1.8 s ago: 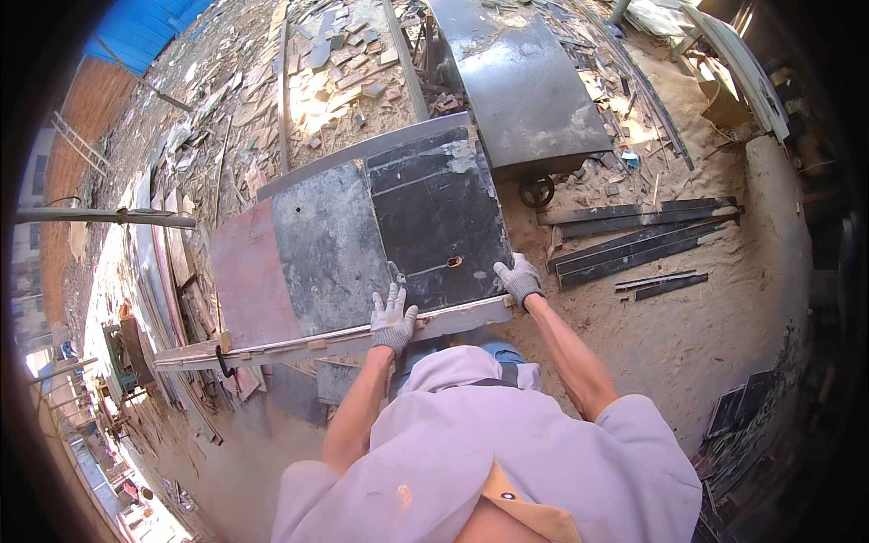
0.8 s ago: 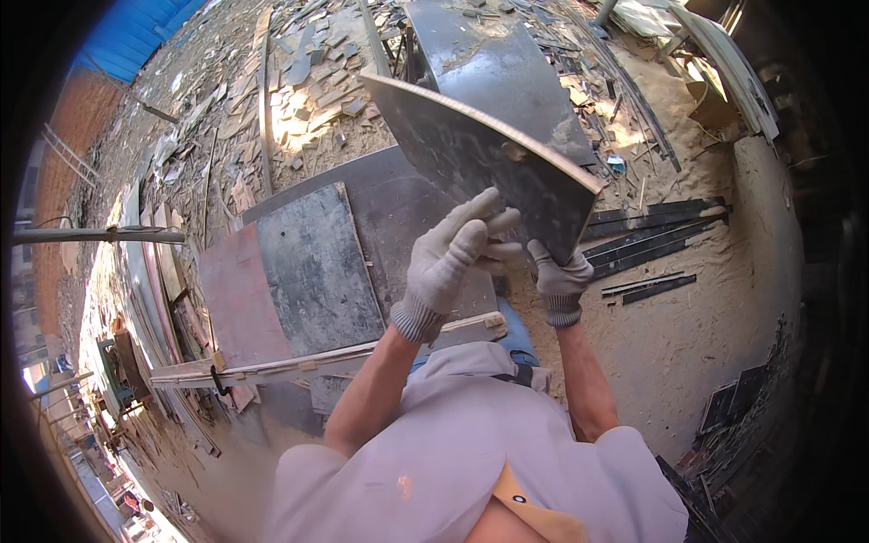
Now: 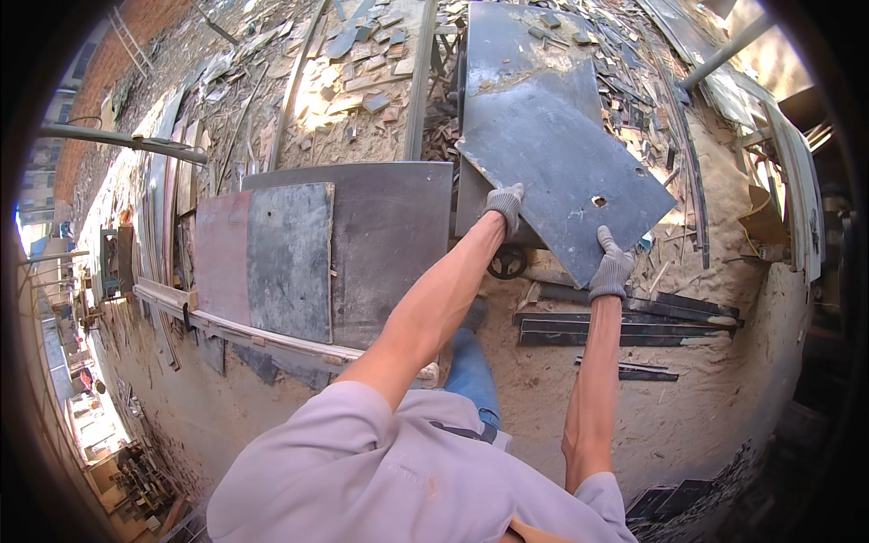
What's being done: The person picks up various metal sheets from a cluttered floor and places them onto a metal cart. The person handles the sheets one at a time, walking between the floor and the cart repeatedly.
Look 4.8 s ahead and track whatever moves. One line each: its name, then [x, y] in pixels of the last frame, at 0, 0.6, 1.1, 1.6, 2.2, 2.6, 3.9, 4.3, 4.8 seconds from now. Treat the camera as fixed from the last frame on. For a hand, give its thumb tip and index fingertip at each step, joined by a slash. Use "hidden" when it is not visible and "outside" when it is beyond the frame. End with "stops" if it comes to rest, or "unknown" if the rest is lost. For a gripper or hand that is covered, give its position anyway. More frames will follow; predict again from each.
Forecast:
black panel with a hole: [565, 176] [573, 171] [566, 167] [568, 170] [563, 171] [565, 171] [541, 207] [308, 249] [297, 253]
left hand: [520, 187]/[521, 195] [510, 189]/[511, 185] [508, 196]/[513, 182] [507, 178]/[504, 177] [502, 173]/[497, 177] [504, 174]/[499, 174] [474, 186]/[471, 205] [283, 268]/[285, 267] [270, 281]/[263, 267]
right hand: [604, 227]/[610, 231] [598, 213]/[602, 221] [601, 210]/[607, 214] [588, 220]/[590, 226] [584, 221]/[587, 229] [589, 217]/[590, 224] [504, 277]/[521, 281] [331, 341]/[331, 310] [315, 269]/[335, 274]

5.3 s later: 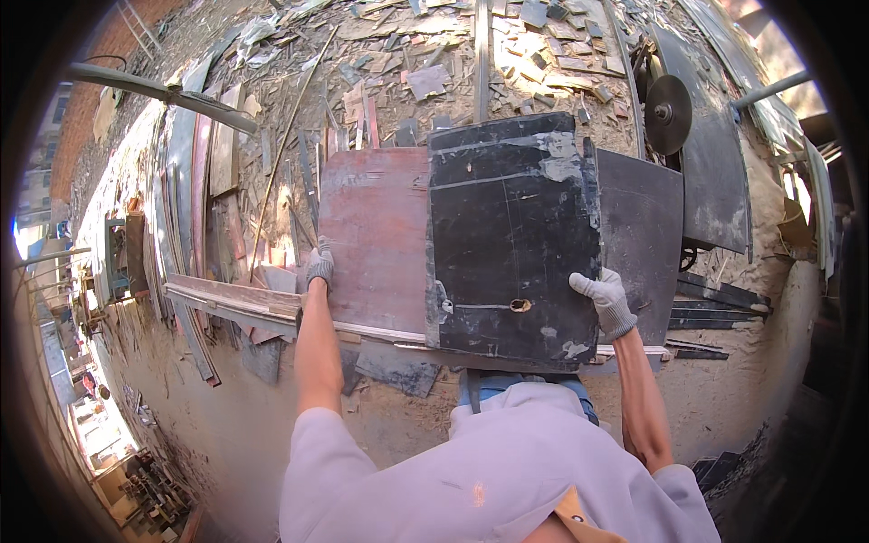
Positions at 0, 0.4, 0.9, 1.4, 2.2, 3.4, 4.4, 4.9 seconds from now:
black panel with a hole: [512, 242] [441, 233] [417, 211] [650, 298] [668, 453] [735, 451] [740, 446] [750, 452]
weathered gray-green panel: [591, 197] [507, 189] [492, 199] [609, 386] [663, 524] hidden hidden hidden
faded red panel: [376, 242] [367, 230] [535, 186] [747, 346] [717, 479] [723, 488] [754, 435] [740, 464]
left hand: [334, 231]/[323, 244] [363, 232]/[370, 242] [415, 232]/[414, 237] [690, 386]/[688, 350] [725, 479]/[725, 467] [765, 467]/[764, 464] [768, 457]/[768, 450] [774, 454]/[778, 444]
right hand: [571, 277]/[569, 272] [487, 260]/[517, 239] [553, 254]/[569, 240] [677, 432]/[671, 425] [678, 520]/[667, 522] [742, 499]/[736, 499] [753, 486]/[751, 483] [753, 483]/[748, 486]

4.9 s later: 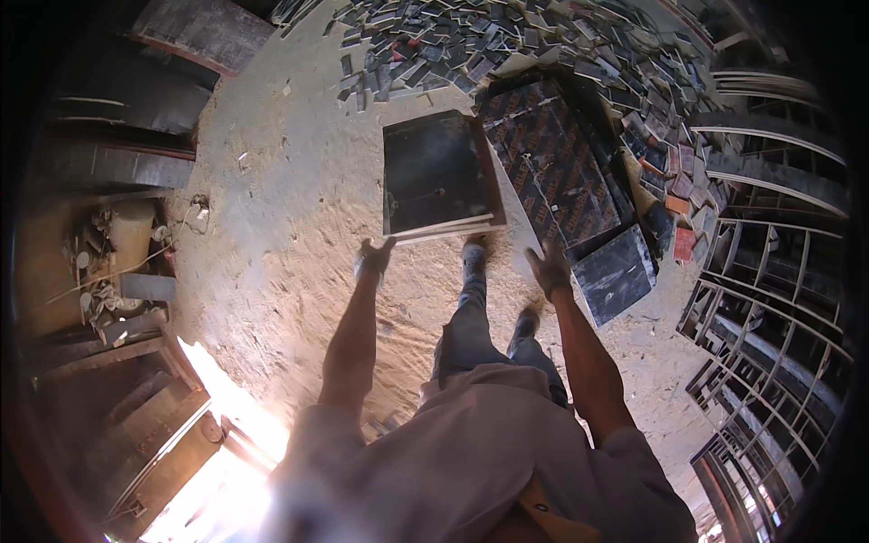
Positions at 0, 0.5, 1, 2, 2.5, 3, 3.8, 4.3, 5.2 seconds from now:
large dark gray panel: hidden hidden hidden [636, 522] [636, 522] [636, 522] [636, 522] [636, 522] outside
mottled blue-white panel: hidden hidden hidden [624, 515] [624, 515] [624, 515] [624, 515] [624, 515] [638, 536]
left hand: [397, 241]/[369, 240] [469, 315]/[453, 302] [541, 354]/[536, 349] [666, 474]/[666, 471] [664, 513]/[662, 513] [693, 489]/[694, 486] [679, 531]/[679, 529] [654, 514]/[659, 509] outside/[659, 541]
right hand: [531, 253]/[547, 247] [534, 439]/[527, 441] [509, 468]/[505, 465] [602, 473]/[601, 466] [635, 500]/[635, 494] [634, 520]/[634, 519] [646, 540]/[646, 538] [625, 524]/[618, 525] [646, 540]/[644, 538]

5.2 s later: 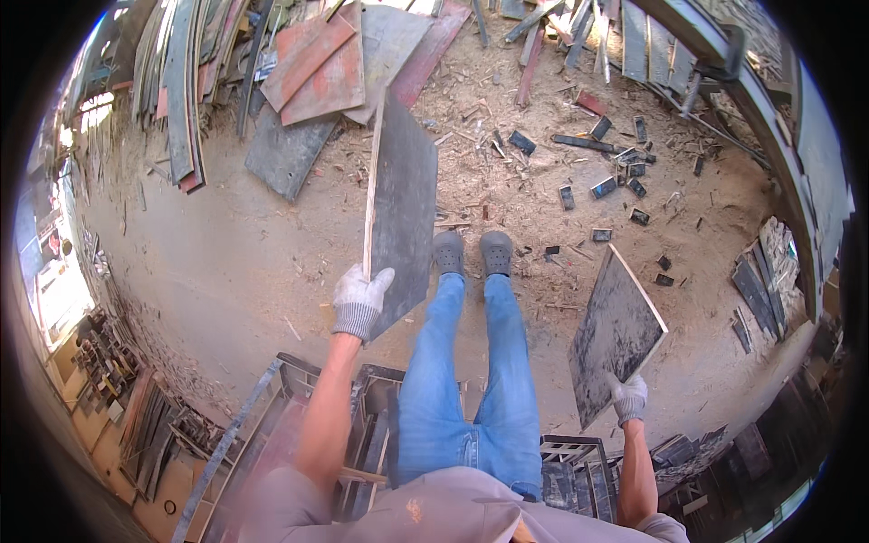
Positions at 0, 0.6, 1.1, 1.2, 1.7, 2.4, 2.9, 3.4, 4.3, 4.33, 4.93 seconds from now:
large dark gray panel: [402, 210] [787, 246] hidden hidden hidden hidden [774, 94] [763, 70] hidden hidden hidden
mottled blue-white panel: [614, 333] [603, 423] [661, 396] [663, 403] [831, 318] [814, 250] [814, 250] [814, 250] [809, 174] [807, 173] [818, 179]
left hand: [389, 273]/[376, 273] [717, 506]/[749, 434] unknown
right hand: [610, 376]/[615, 368] [605, 452]/[602, 455] [666, 427]/[660, 427] [680, 429]/[675, 430] unknown

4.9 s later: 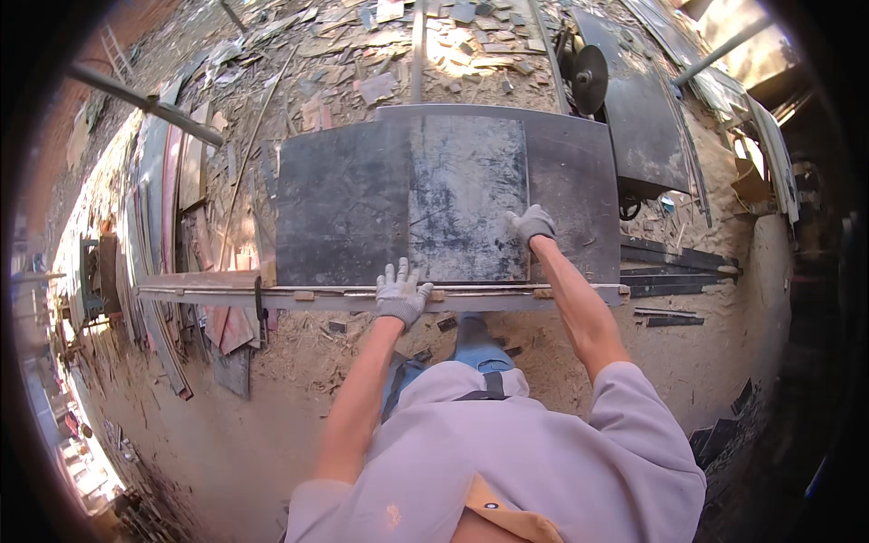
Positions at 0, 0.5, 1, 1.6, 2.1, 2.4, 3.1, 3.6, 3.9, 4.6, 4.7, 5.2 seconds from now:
mottled blue-white panel: [468, 200] [503, 178] [503, 178] [503, 178] [503, 178] [503, 178] [503, 178] [327, 253] [288, 302] [277, 314] stops
scuffed gray panel with small holes: [231, 369] [231, 369] [231, 369] [226, 342] [192, 390] [215, 419] [351, 405] [365, 404] [375, 388] [405, 317] stops
sliding metal saw table with fence: [505, 200] [505, 200] [505, 200] [505, 200] [505, 200] [505, 200] [505, 200] [505, 200] [505, 200] [505, 200] [391, 231] [396, 214]
left hand: [436, 286]/[422, 267] [312, 370]/[318, 369] [268, 419]/[270, 418] [237, 369]/[244, 374] [212, 410]/[214, 414] [237, 460]/[243, 456] [305, 373]/[307, 379] [292, 366]/[297, 345] [294, 401]/[294, 376] [353, 382]/[352, 361] [356, 377]/[355, 356] [349, 370]/[351, 354]
right hand: [509, 213]/[530, 217] [441, 320]/[450, 326] [260, 352]/[270, 355] [246, 390]/[247, 399] [233, 413]/[235, 420] [244, 441]/[246, 439] [389, 458]/[385, 465] [400, 467]/[408, 464] [401, 448]/[420, 451] [451, 360]/[487, 358] [450, 361]/[490, 355] [390, 385]/[390, 366]

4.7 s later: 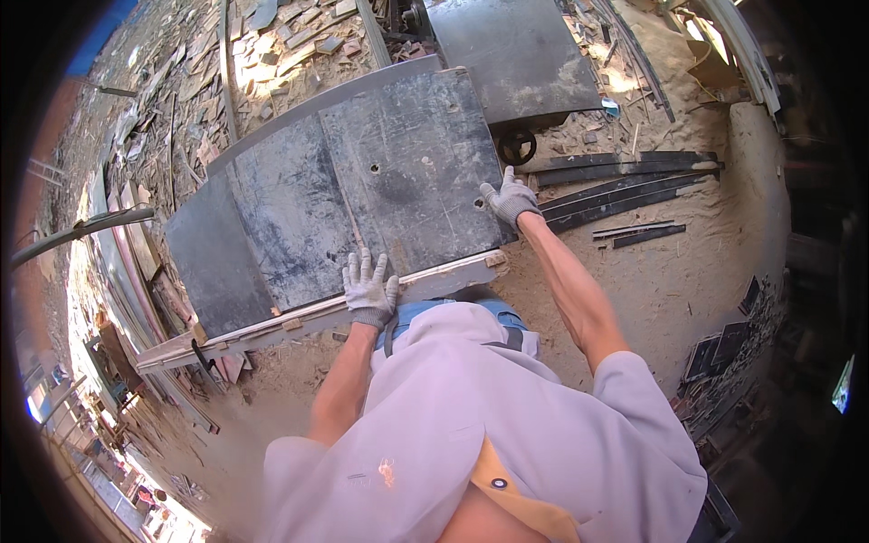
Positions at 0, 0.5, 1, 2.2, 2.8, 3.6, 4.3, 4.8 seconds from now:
scuffed gray panel with small holes: [411, 174] [415, 176] [411, 187] [407, 182] [403, 180] [408, 178] [428, 168] [440, 267]
sliding metal saw table with fence: [353, 187] [352, 181] [352, 183] [340, 176] [337, 172] [336, 167] [355, 150] [373, 263]
left hand: [396, 278]/[383, 255] [385, 274]/[378, 256] [378, 286]/[371, 269] [367, 290]/[361, 274] [364, 290]/[362, 273] [364, 286]/[362, 270] [370, 269]/[365, 254] [405, 380]/[402, 365]
right hand: [482, 189]/[512, 170] [436, 270]/[425, 246] [439, 289]/[422, 257] [430, 294]/[417, 263] [434, 299]/[420, 266] [429, 290]/[420, 252] [426, 273]/[425, 255] [552, 244]/[568, 228]

